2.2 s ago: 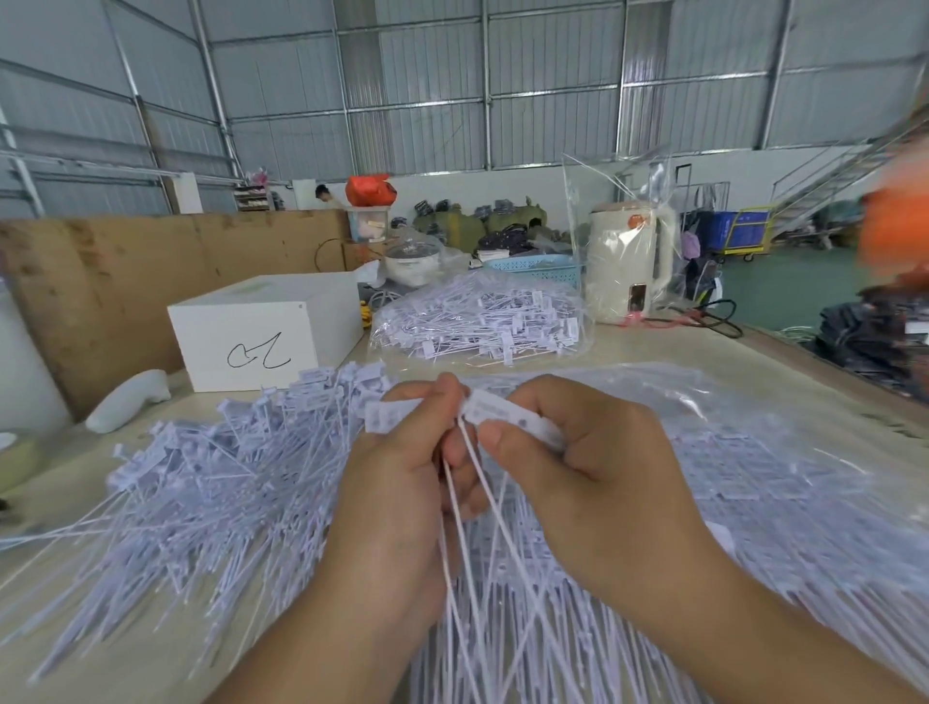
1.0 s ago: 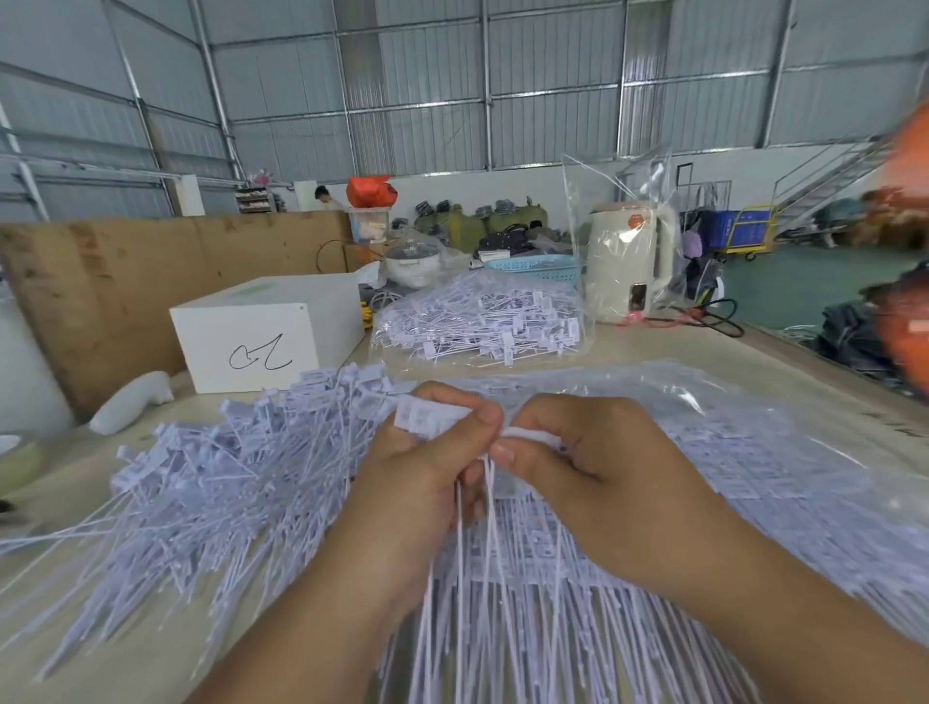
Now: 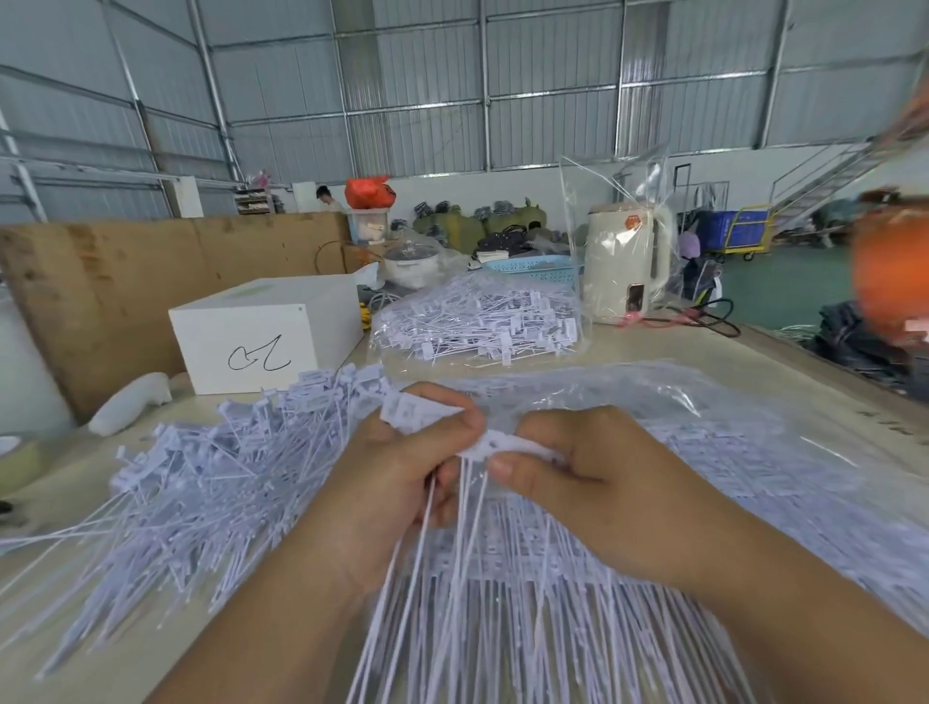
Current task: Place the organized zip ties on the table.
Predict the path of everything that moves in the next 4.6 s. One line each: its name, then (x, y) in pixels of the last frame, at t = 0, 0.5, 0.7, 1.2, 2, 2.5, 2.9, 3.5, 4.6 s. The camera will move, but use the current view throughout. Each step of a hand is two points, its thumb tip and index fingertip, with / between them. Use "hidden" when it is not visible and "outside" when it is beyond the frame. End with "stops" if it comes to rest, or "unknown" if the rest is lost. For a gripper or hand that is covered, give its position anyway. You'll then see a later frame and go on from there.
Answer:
bundle of white zip ties: (457, 450) (457, 435) (419, 430) (463, 451) (433, 419) (472, 441) (485, 443) (448, 434) (456, 431)
left hand: (486, 419)/(472, 416) (473, 391)/(457, 421) (423, 380)/(415, 402) (518, 452)/(511, 441) (441, 392)/(424, 393) (542, 457)/(528, 444) (545, 434)/(545, 423) (468, 403)/(460, 395) (534, 435)/(515, 439)
right hand: (488, 453)/(544, 487) (478, 414)/(528, 467) (510, 385)/(558, 448) (473, 474)/(474, 385) (568, 328)/(605, 396) (455, 481)/(464, 356) (479, 461)/(500, 334) (485, 443)/(516, 470) (477, 449)/(475, 349)

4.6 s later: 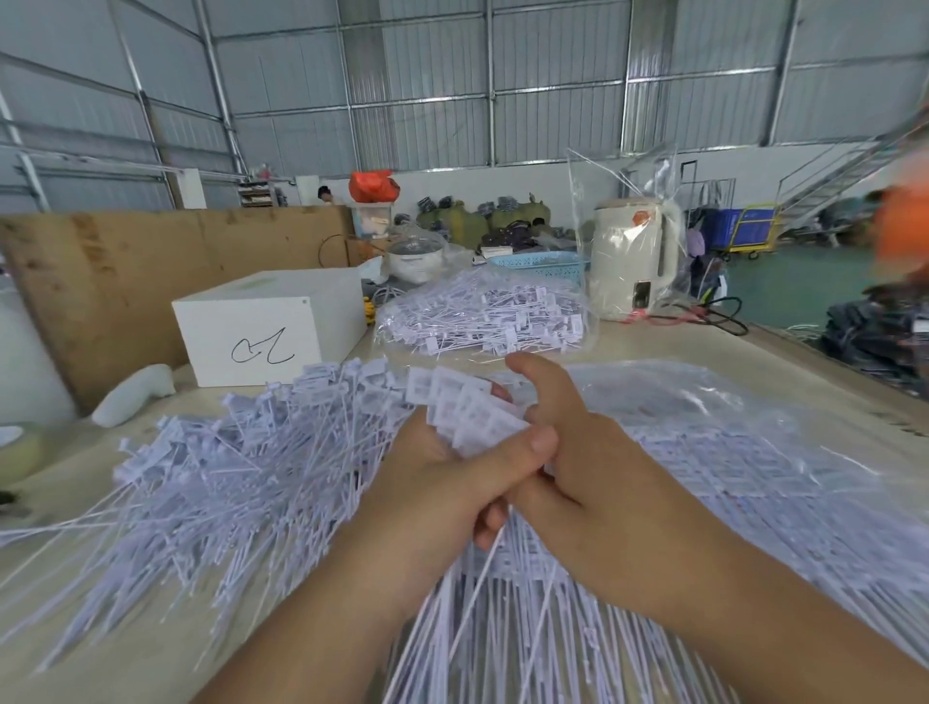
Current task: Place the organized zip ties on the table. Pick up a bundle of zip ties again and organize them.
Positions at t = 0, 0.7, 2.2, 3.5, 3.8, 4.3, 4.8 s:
bundle of white zip ties: (467, 428) (459, 425) (473, 426) (326, 373) (206, 329) (373, 411) (373, 409)
left hand: (549, 433)/(527, 437) (520, 405)/(496, 418) (515, 411)/(518, 413) (358, 393)/(327, 327) (267, 353)/(245, 325) (380, 420)/(355, 356) (444, 446)/(404, 352)
right hand: (489, 447)/(487, 344) (506, 426)/(506, 462) (487, 416)/(481, 366) (525, 477)/(506, 497) (511, 485)/(486, 469) (510, 533)/(539, 550) (512, 516)/(547, 539)

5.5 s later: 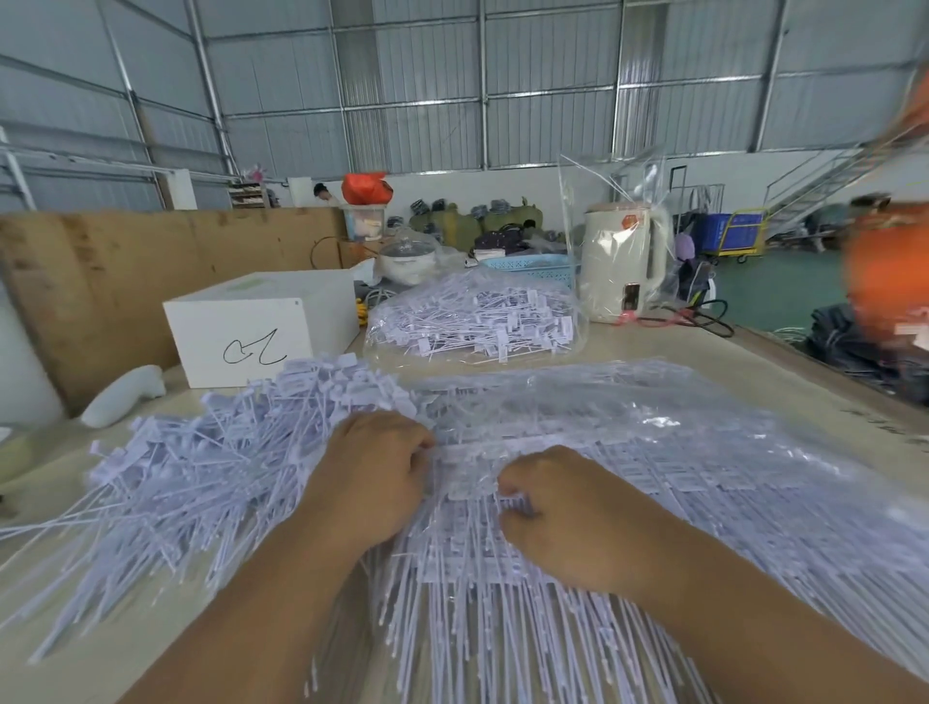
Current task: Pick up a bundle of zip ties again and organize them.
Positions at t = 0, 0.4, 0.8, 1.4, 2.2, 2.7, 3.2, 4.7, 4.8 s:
strip of white zip ties: hidden (502, 487) (502, 452) (474, 432) (497, 432) (444, 384) (437, 372) (538, 386) (497, 428)
left hand: (423, 448)/(437, 444) (456, 434)/(479, 438) (476, 439)/(489, 440) (427, 443)/(439, 442) (490, 415)/(484, 425) (338, 329)/(361, 347) (317, 325)/(341, 342) (405, 357)/(432, 416) (466, 374)/(485, 444)
right hand: (502, 505)/(521, 515) (476, 498)/(497, 427) (507, 448)/(514, 436) (514, 431)/(524, 441) (493, 434)/(513, 428) (505, 398)/(526, 382) (563, 352)/(560, 360) (535, 358)/(588, 418) (504, 409)/(538, 447)

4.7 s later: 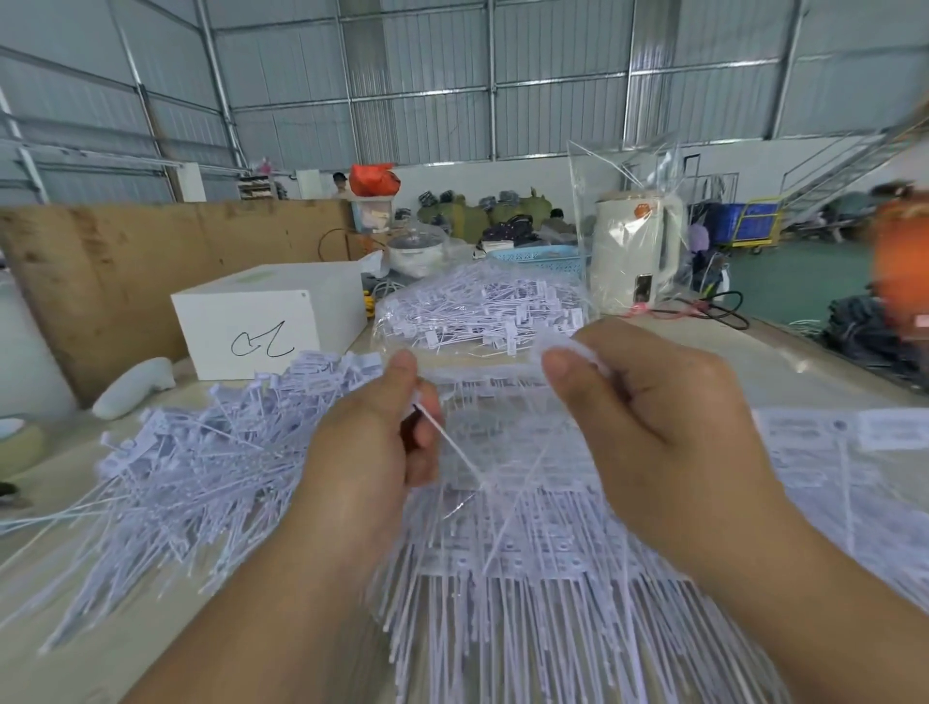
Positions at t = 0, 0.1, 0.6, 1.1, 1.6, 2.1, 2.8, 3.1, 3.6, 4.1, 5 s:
strip of white zip ties: (549, 380) (507, 423) (526, 454) (508, 424) (507, 441) (506, 436) (418, 412) (507, 441) (503, 438) (438, 405) (499, 446)
left hand: (412, 350)/(439, 411) (475, 367)/(493, 440) (508, 405)/(522, 442) (497, 395)/(490, 428) (496, 399)/(534, 432) (496, 410)/(512, 418) (413, 363)/(421, 360) (488, 383)/(515, 409) (503, 408)/(511, 404) (429, 363)/(441, 363) (518, 438)/(496, 424)
right hand: (546, 351)/(602, 414) (514, 404)/(549, 443) (483, 456)/(507, 401) (498, 421)/(525, 444) (480, 457)/(478, 396) (518, 432)/(572, 464) (574, 331)/(595, 385) (493, 445)/(499, 342) (510, 435)/(546, 474) (570, 335)/(614, 401) (512, 441)/(584, 475)

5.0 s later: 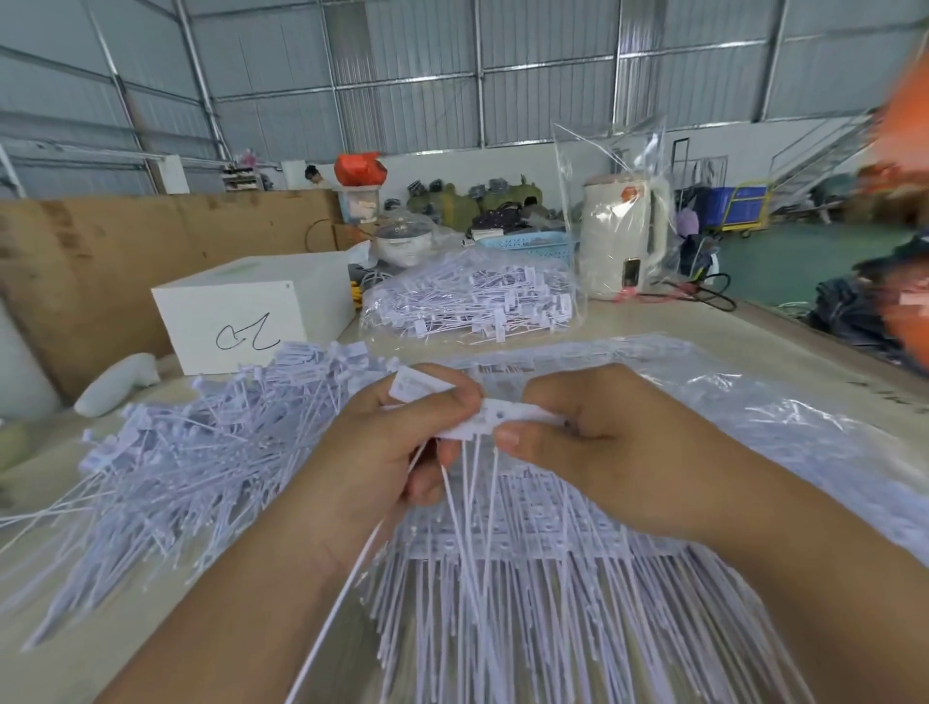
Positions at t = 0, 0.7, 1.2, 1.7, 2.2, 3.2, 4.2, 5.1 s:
strip of white zip ties: (479, 427) (463, 422) (475, 434) (467, 408) (461, 428) (470, 421) (455, 421) (455, 418)
left hand: (498, 418)/(475, 405) (504, 398)/(487, 407) (531, 423)/(502, 439) (462, 364)/(449, 388) (512, 414)/(482, 428) (486, 398)/(453, 412) (481, 380)/(437, 411) (462, 390)/(417, 411)
right hand: (492, 422)/(565, 454) (462, 442)/(455, 343) (448, 482)/(477, 307) (566, 303)/(601, 365) (469, 457)/(460, 333) (506, 392)/(568, 437) (493, 370)/(502, 384) (489, 424)/(507, 432)

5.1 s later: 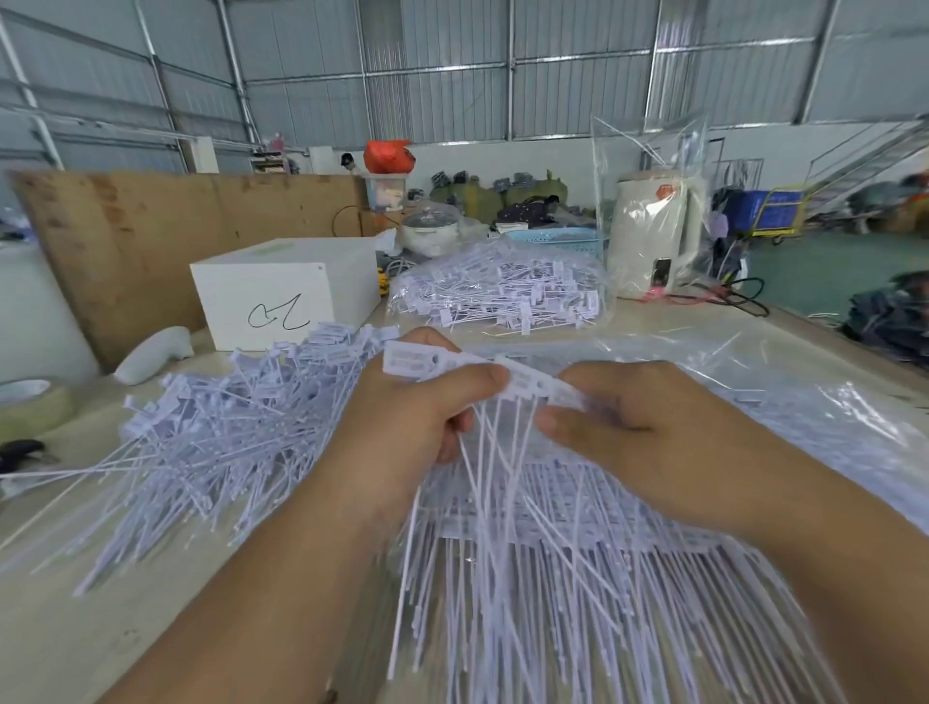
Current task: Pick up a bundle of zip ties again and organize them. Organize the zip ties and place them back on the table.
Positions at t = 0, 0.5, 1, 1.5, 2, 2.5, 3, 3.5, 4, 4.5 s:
strip of white zip ties: (496, 404) (506, 405) (504, 397) (506, 405) (504, 404) (524, 406) (519, 411) (476, 386) (517, 410) (486, 387)
left hand: (503, 376)/(461, 394) (527, 394)/(485, 399) (515, 372)/(479, 385) (524, 376)/(498, 395) (525, 370)/(516, 391) (554, 372)/(545, 399) (551, 394)/(553, 404) (489, 344)/(492, 363) (539, 359)/(562, 404) (505, 333)/(512, 346)
right hand: (532, 411)/(546, 420) (549, 421)/(609, 455) (550, 376)/(608, 416) (554, 403)/(619, 433) (536, 393)/(594, 439) (518, 419)/(511, 334) (519, 436)/(515, 407) (623, 274)/(637, 327) (518, 398)/(502, 400) (473, 439)/(477, 376)

